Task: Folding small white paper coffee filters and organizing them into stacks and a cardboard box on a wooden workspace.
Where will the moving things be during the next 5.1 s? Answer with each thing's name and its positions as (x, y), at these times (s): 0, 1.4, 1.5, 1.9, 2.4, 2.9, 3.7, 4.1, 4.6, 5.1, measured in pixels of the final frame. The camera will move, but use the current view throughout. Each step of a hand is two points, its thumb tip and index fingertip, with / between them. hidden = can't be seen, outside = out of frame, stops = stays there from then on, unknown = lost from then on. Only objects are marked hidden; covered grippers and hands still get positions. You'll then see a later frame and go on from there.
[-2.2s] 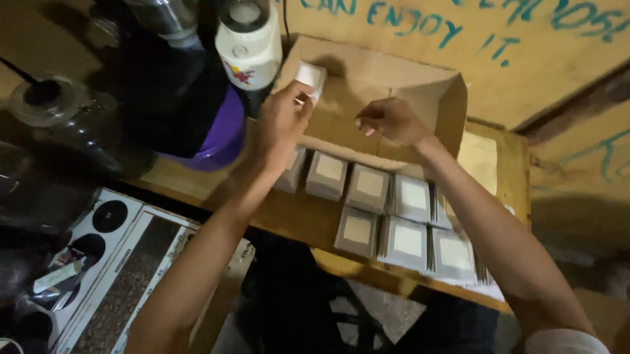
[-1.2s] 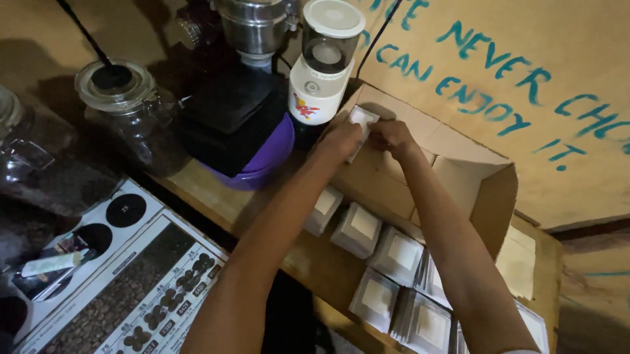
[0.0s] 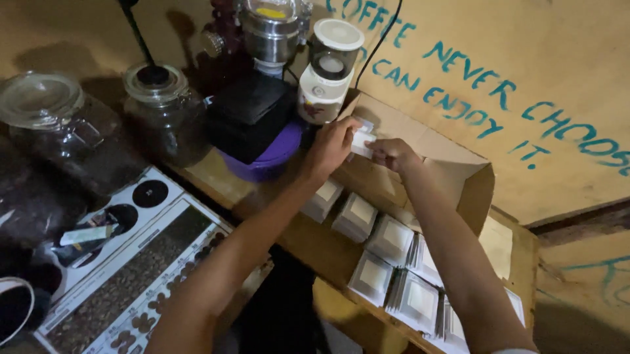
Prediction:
white paper coffee filter: (362, 145) (413, 267) (417, 280) (414, 315) (394, 298) (378, 286) (412, 303) (406, 303) (410, 306) (408, 311)
left hand: (352, 130)/(359, 127) (415, 251)/(406, 243) (411, 257)/(411, 254) (409, 309)/(399, 298) (387, 294)/(374, 291) (371, 266)/(364, 272) (392, 301)/(381, 317) (404, 317)/(381, 315) (406, 328)/(388, 324) (406, 314)/(381, 326)
right hand: (368, 145)/(370, 146) (437, 256)/(431, 266) (440, 268)/(431, 278) (412, 296)/(417, 293) (407, 288)/(412, 276) (373, 299)/(375, 290) (412, 299)/(417, 307) (407, 303)/(416, 310) (412, 303)/(420, 312) (407, 310)/(415, 314)

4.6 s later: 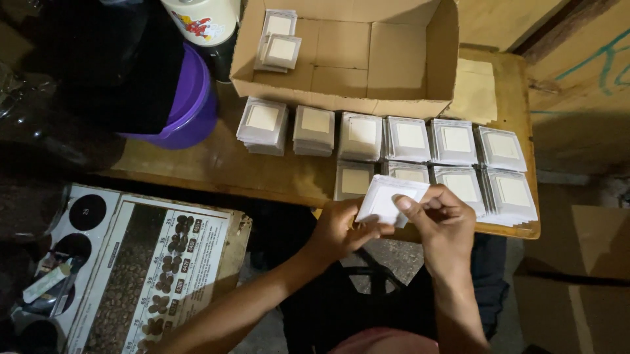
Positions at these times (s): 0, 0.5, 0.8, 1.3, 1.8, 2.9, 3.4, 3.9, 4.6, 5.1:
white paper coffee filter: (392, 202) (391, 208) (379, 197) (381, 198) (377, 193) (390, 205) (381, 203) (382, 196) (358, 164) (361, 184)
left hand: (394, 226)/(376, 229) (388, 213)/(369, 235) (376, 205)/(359, 223) (366, 195)/(355, 207) (387, 227)/(367, 194) (381, 205)/(377, 211) (358, 191)/(359, 209) (376, 202)/(362, 201) (340, 173)/(321, 147) (342, 177)/(337, 169)
right hand: (392, 198)/(404, 203) (391, 206)/(401, 207) (384, 209)/(388, 202) (383, 220)/(390, 202) (392, 211)/(391, 209) (400, 204)/(405, 190) (386, 211)/(391, 194) (383, 216)/(395, 194) (383, 170)/(392, 152) (384, 186)/(378, 183)

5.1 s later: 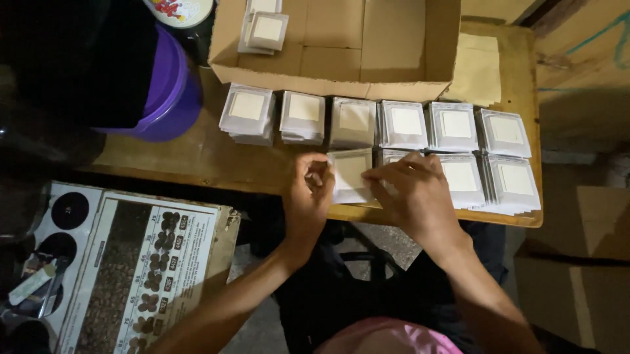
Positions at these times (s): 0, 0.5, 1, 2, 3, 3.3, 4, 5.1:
white paper coffee filter: (268, 29) (268, 29) (268, 29) (268, 29) (262, 22) (263, 13) (418, 131) (382, 196)
left hand: (329, 170)/(324, 161) (333, 169)/(328, 163) (333, 167)/(329, 163) (318, 151)/(316, 145) (244, 34)/(244, 18) (241, 21)/(240, 8) (409, 120)/(392, 118) (370, 182)/(364, 175)
right hand: (374, 179)/(367, 177) (367, 181)/(368, 175) (355, 199)/(358, 182) (368, 148)/(365, 132) (277, 42)/(273, 7) (278, 16)/(280, 6) (405, 101)/(409, 98) (397, 169)/(391, 183)

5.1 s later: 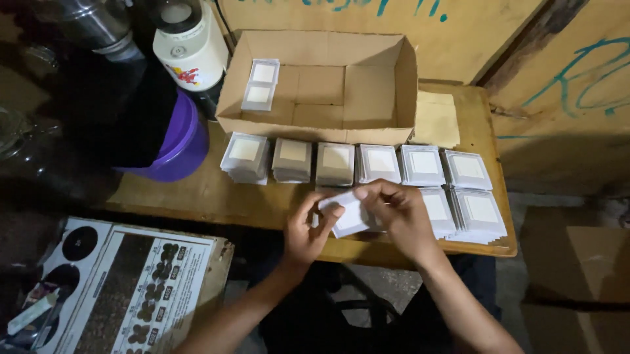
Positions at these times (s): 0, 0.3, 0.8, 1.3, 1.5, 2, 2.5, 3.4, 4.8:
white paper coffee filter: (346, 213) (316, 212) (316, 215) (358, 199) (343, 213) (350, 223) (345, 217) (320, 208) (318, 196)
left hand: (340, 204)/(335, 200) (299, 201)/(301, 203) (310, 207)/(305, 207) (346, 240)/(344, 234) (339, 237)/(330, 219) (344, 258)/(344, 230) (322, 221)/(322, 214) (315, 219)/(321, 214) (301, 192)/(286, 174)
right hand: (358, 191)/(354, 202) (326, 206)/(329, 206) (325, 224)/(330, 209) (368, 196)/(372, 198) (346, 219)/(355, 219) (361, 226)/(366, 233) (349, 236)/(356, 215) (317, 238)/(325, 227) (337, 201)/(344, 192)

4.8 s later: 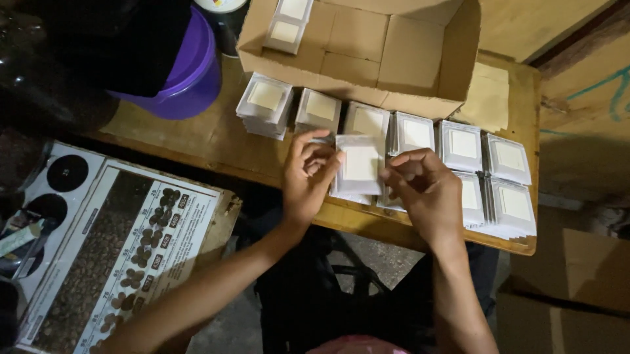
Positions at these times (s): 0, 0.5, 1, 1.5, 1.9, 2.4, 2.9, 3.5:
white paper coffee filter: (359, 164) (356, 178) (359, 176) (365, 174) stops
left hand: (342, 157)/(326, 133) (344, 174)/(338, 159) (342, 162)/(339, 157) (388, 208)/(377, 179) (383, 200)/(377, 178) (378, 197)/(373, 179) (391, 193)/(379, 176) (330, 28)/(319, 19)
right hand: (382, 174)/(393, 165) (367, 195)/(367, 178) (379, 194)/(377, 173) (415, 218)/(426, 181) (417, 210)/(413, 193) (418, 210)/(414, 189) (431, 198)/(431, 178) (413, 62)/(427, 87)

